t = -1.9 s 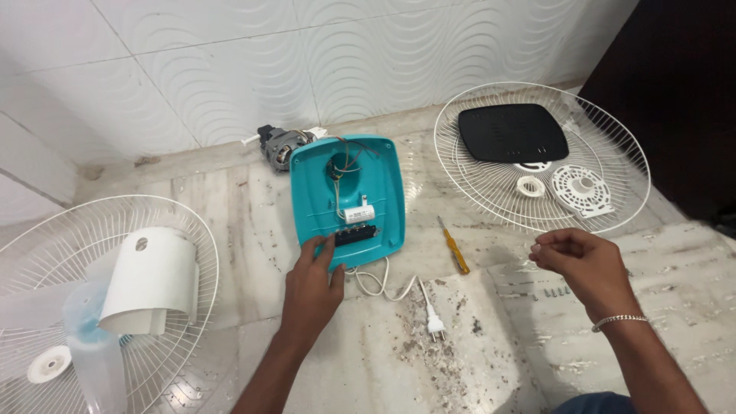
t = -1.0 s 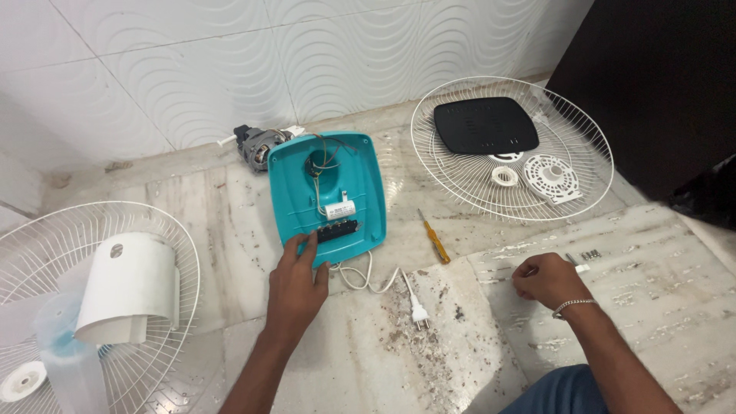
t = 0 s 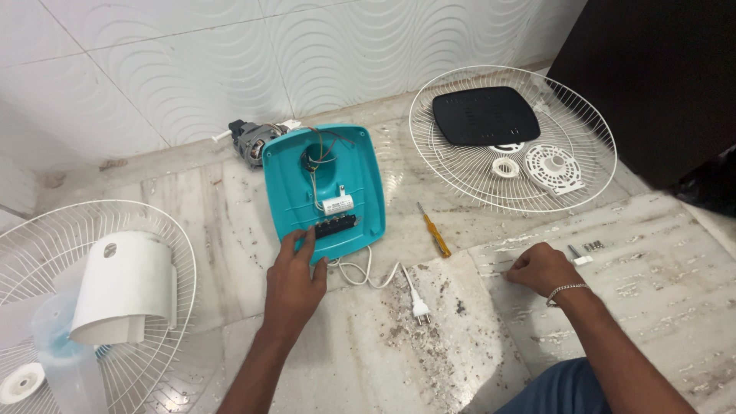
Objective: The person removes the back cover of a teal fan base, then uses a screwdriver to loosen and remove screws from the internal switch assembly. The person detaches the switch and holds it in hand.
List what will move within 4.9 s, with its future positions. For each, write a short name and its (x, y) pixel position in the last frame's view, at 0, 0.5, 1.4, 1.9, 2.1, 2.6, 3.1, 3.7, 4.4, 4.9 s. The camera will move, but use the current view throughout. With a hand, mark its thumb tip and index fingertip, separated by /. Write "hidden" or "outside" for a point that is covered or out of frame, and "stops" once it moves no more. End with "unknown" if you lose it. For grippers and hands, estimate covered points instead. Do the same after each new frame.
right hand: (509, 278)/(516, 274) (520, 272)/(525, 269) (516, 277)/(521, 275) (517, 274)/(523, 272) (517, 277)/(519, 272) (515, 281)/(514, 275) (516, 275)/(518, 270) (521, 279)/(520, 272) (513, 282)/(516, 277) (522, 251)/(530, 249)

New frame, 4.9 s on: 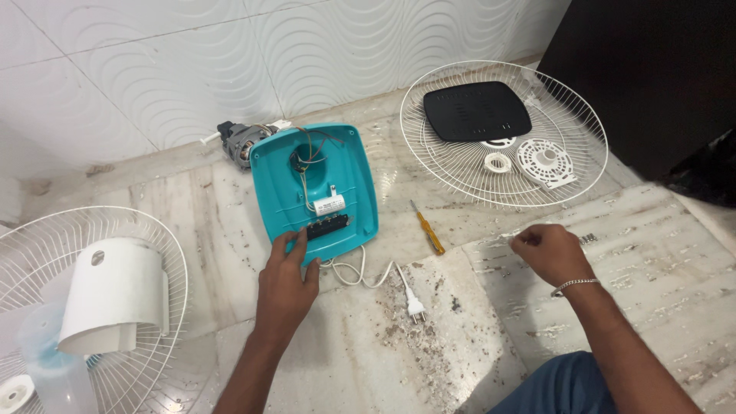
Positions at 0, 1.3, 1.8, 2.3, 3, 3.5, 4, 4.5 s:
black switch assembly with white buttons: (328, 225) (328, 225) (328, 225) (328, 225) (328, 225) (334, 238) (338, 234) (358, 234)
left hand: (316, 261)/(303, 231) (310, 261)/(299, 230) (311, 259)/(300, 228) (314, 260)/(300, 228) (312, 257)/(293, 225) (307, 256)/(303, 243) (317, 252)/(305, 241) (322, 253)/(322, 252)
right hand: (513, 245)/(521, 243) (401, 228)/(391, 214) (373, 216)/(374, 227) (381, 241)/(358, 214) (351, 251)/(351, 214) (356, 236)/(356, 226) (368, 232)/(366, 228) (386, 234)/(376, 226)

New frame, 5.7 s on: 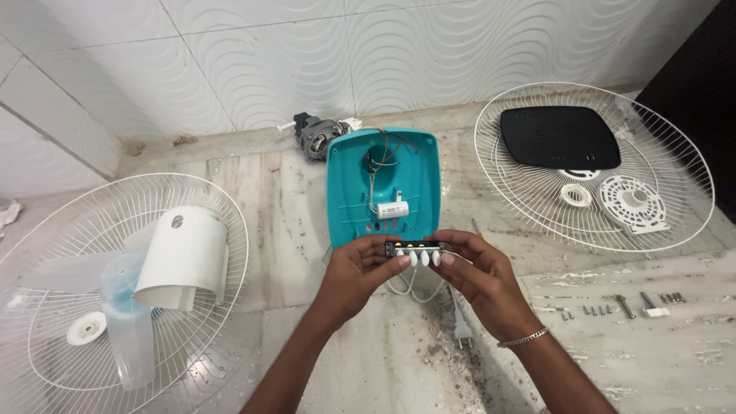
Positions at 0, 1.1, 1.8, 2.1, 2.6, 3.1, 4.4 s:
black switch assembly with white buttons: (415, 251) (420, 252) (422, 254) (422, 254) (417, 252) (403, 254) (518, 213)
left hand: (405, 262)/(403, 241) (410, 274)/(404, 240) (414, 281)/(405, 233) (414, 280)/(404, 234) (411, 278)/(402, 231) (407, 262)/(393, 240) (384, 237)/(384, 215)
right hand: (446, 258)/(437, 238) (441, 268)/(440, 231) (443, 265)/(441, 236) (444, 264)/(442, 236) (438, 270)/(437, 231) (431, 264)/(427, 241) (533, 226)/(536, 219)

